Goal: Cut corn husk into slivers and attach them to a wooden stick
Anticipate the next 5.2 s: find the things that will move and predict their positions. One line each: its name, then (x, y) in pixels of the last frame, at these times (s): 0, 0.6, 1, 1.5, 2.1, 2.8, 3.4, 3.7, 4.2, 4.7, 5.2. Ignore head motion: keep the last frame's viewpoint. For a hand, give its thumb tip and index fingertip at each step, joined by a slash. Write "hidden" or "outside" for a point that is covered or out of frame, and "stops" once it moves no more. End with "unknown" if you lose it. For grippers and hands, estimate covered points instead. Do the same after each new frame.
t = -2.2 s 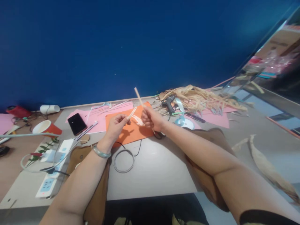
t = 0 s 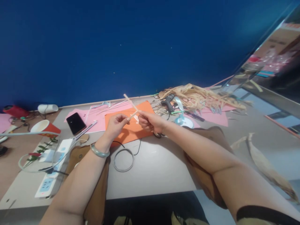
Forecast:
long wooden stick: (138, 112) (141, 116) (145, 113) (141, 112) (141, 111) (144, 109) (145, 109) (145, 109) (134, 122) (134, 119) (138, 116)
pale corn husk sliver: (133, 116) (122, 120) hidden hidden hidden hidden hidden hidden hidden hidden hidden
pale corn husk sliver: hidden hidden (131, 121) (134, 120) (135, 120) (135, 119) (136, 118) (137, 117) (135, 115) stops
left hand: (130, 118)/(128, 120) (119, 123)/(118, 125) (129, 123)/(127, 125) (134, 122)/(134, 123) (133, 120)/(133, 122) (132, 117)/(133, 122) (134, 122)/(132, 123) (135, 122)/(132, 123) (132, 119)/(131, 121) stops
right hand: (139, 108)/(146, 119) (141, 121)/(144, 122) (139, 118)/(142, 120) (135, 119)/(138, 122) (134, 118)/(138, 120) (135, 119)/(141, 118) (136, 117)/(141, 116) (136, 117)/(141, 116) (133, 119)/(133, 124) (133, 118)/(137, 126) (136, 113)/(143, 122)

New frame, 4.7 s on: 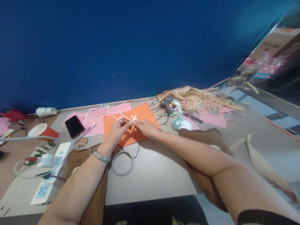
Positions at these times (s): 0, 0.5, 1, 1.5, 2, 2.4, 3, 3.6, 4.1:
long wooden stick: (132, 122) (137, 119) (139, 123) (140, 115) (138, 116) (143, 113) (145, 113) (137, 120) (132, 123)
right hand: (132, 120)/(136, 129) (135, 116)/(142, 125) (133, 119)/(137, 126) (134, 117)/(140, 123) (135, 120)/(137, 124) (136, 118)/(140, 120) (137, 116)/(142, 120) (133, 119)/(137, 125) (131, 122)/(139, 131)

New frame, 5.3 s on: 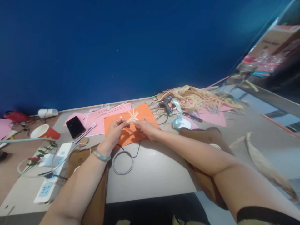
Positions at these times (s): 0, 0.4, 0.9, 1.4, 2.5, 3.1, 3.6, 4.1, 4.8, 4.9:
long wooden stick: (139, 123) (133, 123) (148, 110) (134, 123) (141, 118) (138, 115) (139, 114) (138, 118) (133, 122) (135, 121)
pale corn husk sliver: (133, 117) (134, 121) (131, 116) (134, 121) (121, 124) hidden hidden hidden hidden hidden
pale corn husk sliver: hidden hidden hidden hidden (125, 127) (128, 117) (132, 121) (132, 117) (133, 120) (131, 121)
left hand: (129, 121)/(129, 124) (132, 123)/(130, 126) (127, 120)/(127, 124) (132, 123)/(130, 126) (118, 126)/(119, 129) (131, 121)/(132, 122) (134, 125)/(132, 126) (130, 121)/(130, 122) (132, 123)/(130, 125) (131, 123)/(129, 125)
right hand: (133, 118)/(139, 127) (131, 120)/(139, 129) (145, 104)/(149, 118) (132, 119)/(139, 129) (138, 121)/(140, 122) (131, 120)/(133, 122) (132, 120)/(135, 121) (131, 119)/(134, 123) (131, 119)/(139, 127) (132, 117)/(140, 126)

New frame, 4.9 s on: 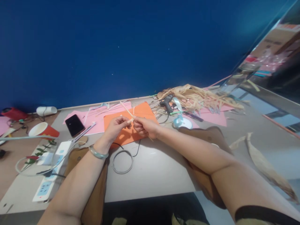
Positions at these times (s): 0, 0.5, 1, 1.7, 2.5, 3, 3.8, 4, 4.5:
long wooden stick: (135, 119) (146, 108) (132, 122) (134, 123) (131, 119) (129, 119) (148, 106) (146, 107) (142, 109)
pale corn husk sliver: (132, 120) (131, 115) (135, 118) (133, 122) (134, 117) (135, 119) (130, 114) (135, 117) (128, 118)
left hand: (131, 121)/(130, 123) (128, 119)/(126, 122) (131, 121)/(130, 124) (131, 123)/(129, 124) (130, 121)/(129, 124) (132, 124)/(131, 125) (126, 119)/(126, 121) (129, 121)/(129, 123) (127, 120)/(125, 122)
right hand: (132, 116)/(141, 125) (143, 103)/(149, 115) (131, 119)/(136, 130) (132, 120)/(141, 129) (134, 122)/(134, 125) (132, 121)/(135, 130) (145, 105)/(148, 118) unknown

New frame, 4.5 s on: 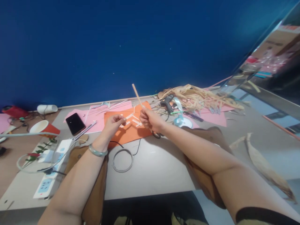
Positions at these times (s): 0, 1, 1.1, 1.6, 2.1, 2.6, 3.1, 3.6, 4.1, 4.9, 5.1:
long wooden stick: (142, 108) (142, 112) (140, 110) (132, 105) (139, 113) (138, 116) (138, 118) (143, 116) (139, 113) (128, 118) (127, 119)
pale corn husk sliver: hidden hidden hidden hidden (128, 125) (129, 124) (131, 122) (133, 122) (134, 123) (130, 114) (132, 116)
left hand: (127, 119)/(125, 121) (125, 125)/(124, 122) (124, 126)/(124, 122) (126, 125)/(129, 124) (123, 126)/(126, 122) (126, 129)/(130, 126) (129, 124)/(131, 122) (133, 124)/(134, 127) (134, 124)/(133, 124) (128, 119)/(127, 122) (129, 121)/(129, 124)
right hand: (141, 107)/(146, 117) (140, 113)/(138, 114) (140, 111)/(139, 113) (133, 110)/(134, 112) (137, 118)/(138, 119) (137, 119)/(137, 122) (132, 121)/(134, 124) (134, 121)/(136, 122) (133, 119)/(136, 122) (130, 120)/(132, 125) (129, 119)/(132, 127)

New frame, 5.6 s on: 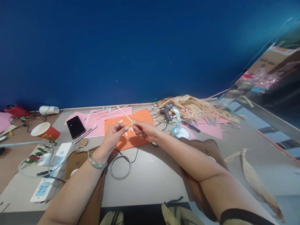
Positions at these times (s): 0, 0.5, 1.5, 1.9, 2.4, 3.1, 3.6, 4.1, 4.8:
long wooden stick: (134, 124) (138, 120) (132, 127) (134, 124) (130, 127) (136, 128) (140, 115) (136, 124) (135, 119)
pale corn husk sliver: hidden hidden hidden hidden hidden hidden hidden (123, 131) (130, 129)
left hand: (129, 127)/(128, 129) (126, 125)/(126, 127) (127, 126)/(127, 129) (128, 127)/(127, 128) (128, 127)/(128, 129) (127, 126)/(126, 128) (125, 131)/(123, 133) (120, 134)/(119, 136) (129, 129)/(128, 130)
right hand: (133, 122)/(139, 129) (136, 117)/(140, 124) (130, 123)/(136, 132) (132, 121)/(139, 130) (129, 123)/(135, 134) (132, 119)/(138, 130) (137, 120)/(143, 124) (138, 130)/(140, 131) (131, 126)/(134, 128)

